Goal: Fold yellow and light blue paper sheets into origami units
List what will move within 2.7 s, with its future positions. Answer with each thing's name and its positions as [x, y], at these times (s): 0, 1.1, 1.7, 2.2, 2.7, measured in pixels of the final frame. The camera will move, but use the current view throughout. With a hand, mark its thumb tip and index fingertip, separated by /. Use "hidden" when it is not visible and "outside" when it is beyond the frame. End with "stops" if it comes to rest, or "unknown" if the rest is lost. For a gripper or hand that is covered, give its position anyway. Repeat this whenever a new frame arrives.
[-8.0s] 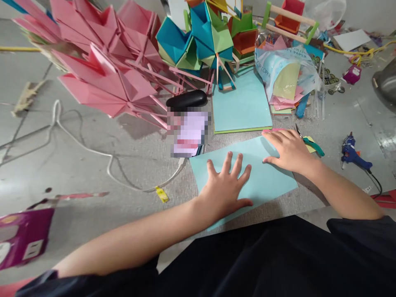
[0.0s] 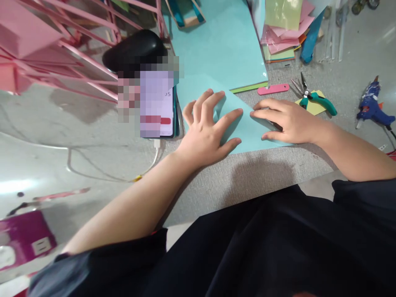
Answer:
right hand: [260, 138]/[247, 118] [264, 139]/[249, 115] [272, 143]/[260, 115] [273, 144]/[261, 116] [274, 140]/[262, 116]

